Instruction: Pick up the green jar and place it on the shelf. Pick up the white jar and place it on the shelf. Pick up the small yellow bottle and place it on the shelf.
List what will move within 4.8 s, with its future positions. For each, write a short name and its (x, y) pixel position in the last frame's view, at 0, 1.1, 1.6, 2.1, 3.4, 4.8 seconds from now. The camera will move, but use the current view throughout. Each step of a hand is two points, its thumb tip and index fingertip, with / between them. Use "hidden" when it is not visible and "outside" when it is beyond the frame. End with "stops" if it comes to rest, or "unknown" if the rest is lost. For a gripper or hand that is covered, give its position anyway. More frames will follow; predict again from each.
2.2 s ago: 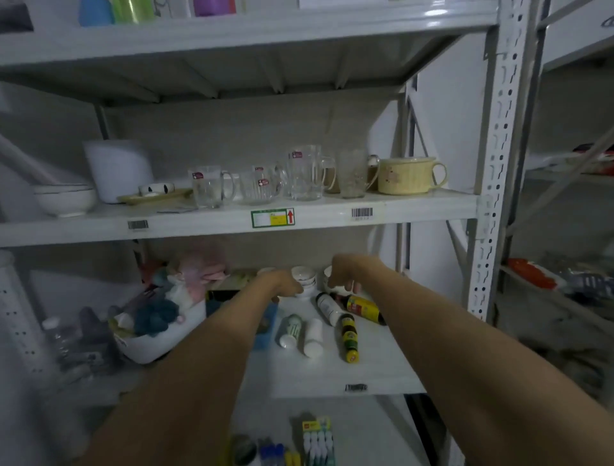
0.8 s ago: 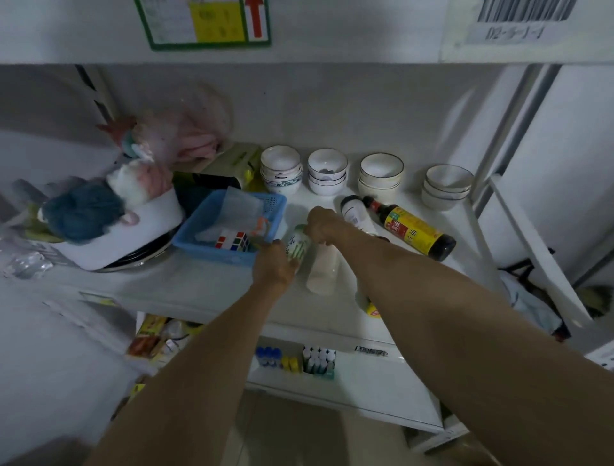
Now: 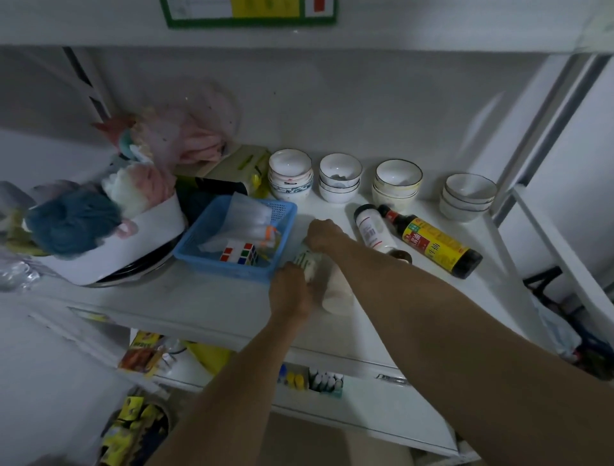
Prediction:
white jar with orange label: (339, 290) (339, 290) (339, 290) (341, 294) (349, 273) (338, 267)
small sauce bottle with yellow cap: (400, 258) (400, 258) (400, 258) (400, 258) (400, 258) (399, 296)
left hand: (309, 277)/(297, 272) (304, 285)/(294, 279) (309, 291)/(301, 300) (357, 313)/(317, 289) (341, 294)/(330, 282) (415, 334)/(391, 317)
right hand: (307, 241)/(314, 235) (293, 266)/(298, 240) (327, 241)/(332, 236) (362, 297)/(330, 273) (344, 269)/(348, 247) (411, 319)/(391, 296)

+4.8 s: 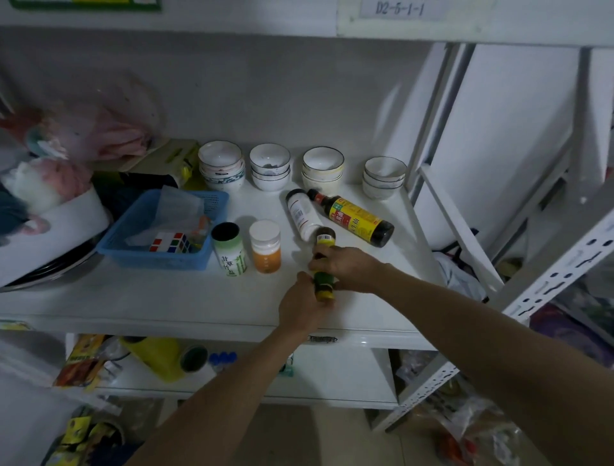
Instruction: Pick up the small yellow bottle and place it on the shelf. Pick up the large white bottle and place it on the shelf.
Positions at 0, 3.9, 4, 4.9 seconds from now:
small sauce bottle with yellow cap: (324, 267) (352, 229) stops
large white bottle with red label and black lid: (304, 214) (299, 227) (303, 228) (303, 233)
left hand: (333, 295)/(314, 284) (308, 267)/(283, 241) (310, 270)/(288, 243) (314, 271)/(293, 255)
right hand: (333, 284)/(315, 266) (284, 222)/(297, 217) (290, 226)/(302, 215) (295, 223)/(294, 205)

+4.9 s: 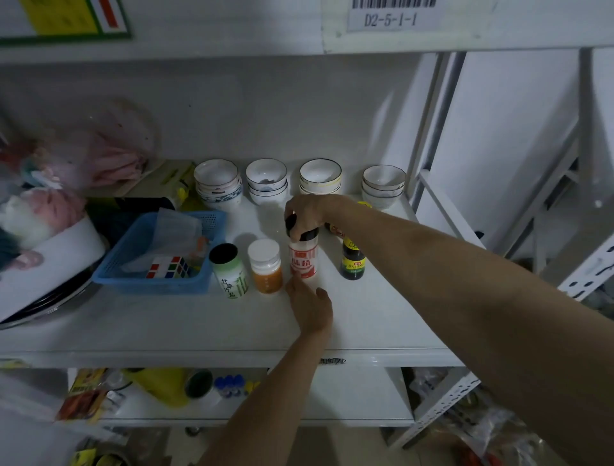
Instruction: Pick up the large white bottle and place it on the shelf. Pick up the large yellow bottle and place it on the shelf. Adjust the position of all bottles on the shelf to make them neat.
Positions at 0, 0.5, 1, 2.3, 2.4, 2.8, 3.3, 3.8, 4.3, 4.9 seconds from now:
large soy sauce bottle with yellow label: (336, 231) (336, 231) (336, 231) (407, 222) (408, 220) (407, 219) (404, 220) (397, 222) stops
left hand: (317, 289)/(294, 272) (317, 288)/(318, 281) (377, 288)/(374, 287) (411, 272)/(377, 249) (408, 272)/(376, 247) (397, 269)/(375, 243) (399, 265)/(374, 242) (373, 282)/(373, 274) (268, 303)/(221, 298) (272, 284)/(224, 274)
right hand: (294, 240)/(293, 221) (311, 180)/(320, 182) (360, 227)/(368, 217) (384, 230)/(392, 224) (387, 231)/(391, 221) (396, 241)/(392, 214) (392, 212)/(398, 199) (401, 200)/(418, 195) (304, 280)/(325, 259) (287, 270)/(311, 252)

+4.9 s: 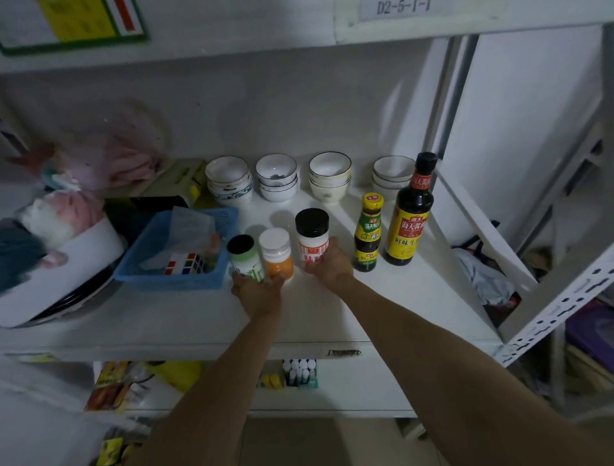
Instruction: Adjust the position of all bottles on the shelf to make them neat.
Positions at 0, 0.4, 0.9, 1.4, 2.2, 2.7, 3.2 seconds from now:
small sauce bottle with yellow cap: (368, 233) (368, 233) (368, 233) (367, 233) (343, 229) (336, 228) (336, 229)
large soy sauce bottle with yellow label: (410, 213) (410, 213) (410, 213) (412, 211) (376, 214) (369, 212) (370, 215)
left hand: (286, 279)/(239, 270) (287, 266)/(236, 264) (300, 275)/(278, 276) (379, 267)/(354, 256) (355, 256)/(337, 255) (342, 262)/(330, 261) (345, 268)/(337, 265)
right hand: (300, 264)/(323, 245) (294, 263)/(317, 245) (322, 270)/(332, 264) (388, 257)/(422, 234) (354, 258)/(377, 243) (350, 257)/(371, 240) (363, 269)/(380, 262)

